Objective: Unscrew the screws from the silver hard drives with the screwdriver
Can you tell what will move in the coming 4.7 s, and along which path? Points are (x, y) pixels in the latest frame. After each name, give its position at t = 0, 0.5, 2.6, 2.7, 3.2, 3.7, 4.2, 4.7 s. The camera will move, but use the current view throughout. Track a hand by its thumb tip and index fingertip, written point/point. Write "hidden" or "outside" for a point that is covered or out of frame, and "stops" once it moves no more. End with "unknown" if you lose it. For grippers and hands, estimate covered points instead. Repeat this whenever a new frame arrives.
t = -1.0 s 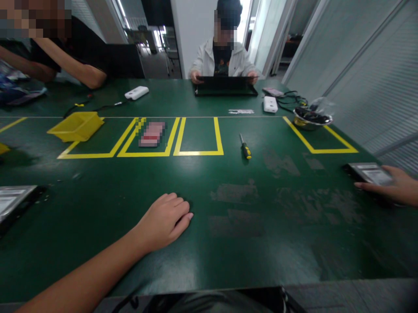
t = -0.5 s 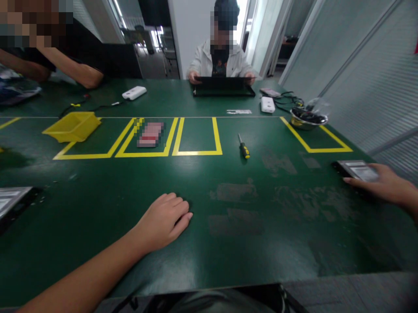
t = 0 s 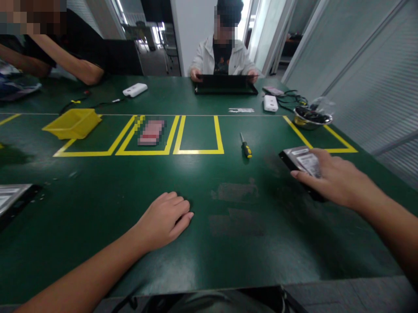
silver hard drive: (304, 166) (243, 186) (222, 205) stops
left hand: (191, 214)/(182, 219) (191, 215)/(181, 220) (211, 191)/(207, 171) (217, 194)/(212, 174) stops
right hand: (294, 169)/(310, 152) (234, 198)/(242, 177) (223, 236)/(222, 194) (227, 234)/(222, 196) (311, 174)/(316, 170) unknown

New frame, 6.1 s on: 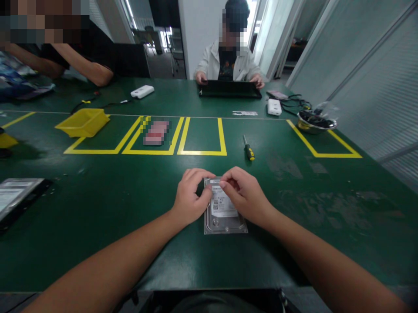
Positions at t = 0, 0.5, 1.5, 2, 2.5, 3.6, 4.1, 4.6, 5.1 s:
yellow and green screwdriver: (248, 150) (248, 150) (248, 150) (248, 150) (248, 151) (248, 157) (246, 161) (245, 171) (242, 175)
left hand: (210, 184)/(214, 179) (221, 190)/(224, 185) (212, 175)/(214, 177) (215, 176)/(214, 179) (213, 178)/(213, 180) (212, 171)/(210, 173) (207, 173)/(205, 172) (205, 175)/(207, 175) (205, 175)/(208, 177)
right hand: (222, 182)/(223, 186) (223, 186)/(223, 190) (234, 178)/(228, 174) (240, 164)/(243, 152) (243, 162)/(248, 160) (246, 159)/(245, 152) (244, 162)/(246, 155) (238, 174)/(229, 169) (230, 178)/(227, 177)

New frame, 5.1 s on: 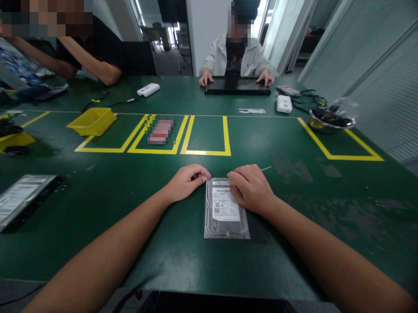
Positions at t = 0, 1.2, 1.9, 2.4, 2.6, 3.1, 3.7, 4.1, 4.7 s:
right hand: (232, 182)/(229, 180) (229, 184)/(227, 183) (230, 184)/(229, 183) (227, 184)/(230, 184) (227, 184)/(230, 184) (227, 182)/(229, 182) (226, 182)/(229, 184) stops

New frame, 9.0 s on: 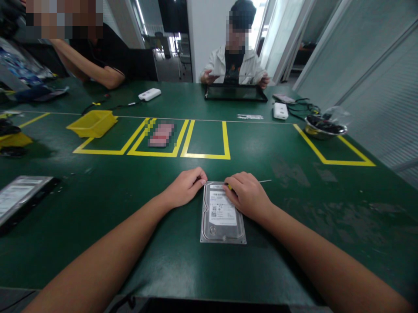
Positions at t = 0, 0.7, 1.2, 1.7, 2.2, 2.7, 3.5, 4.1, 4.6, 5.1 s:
yellow and green screwdriver: (242, 185) (242, 172) (233, 135) (218, 153) (208, 154) (206, 157) stops
left hand: (205, 180)/(205, 183) (203, 180)/(203, 184) (203, 180)/(203, 183) (203, 179)/(203, 183) (202, 180)/(203, 182) (202, 179)/(202, 182) (202, 180)/(203, 182) (202, 180)/(202, 183) (216, 200)/(206, 182) (216, 198)/(207, 183)
right hand: (225, 187)/(226, 187) (237, 176)/(227, 161) (220, 128)/(213, 119) (207, 150)/(215, 132) (203, 146)/(206, 139) (201, 149)/(204, 144) (202, 149)/(205, 143) (203, 150)/(206, 144) (203, 154)/(207, 144) (206, 154)/(204, 144)

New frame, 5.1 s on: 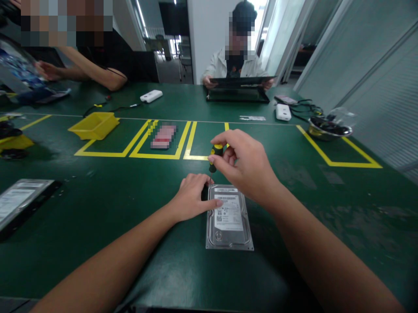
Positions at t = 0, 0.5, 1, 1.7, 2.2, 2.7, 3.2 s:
right hand: (214, 158)/(212, 147) (217, 160)/(207, 147) (212, 160)/(212, 157) (214, 159)/(208, 153) stops

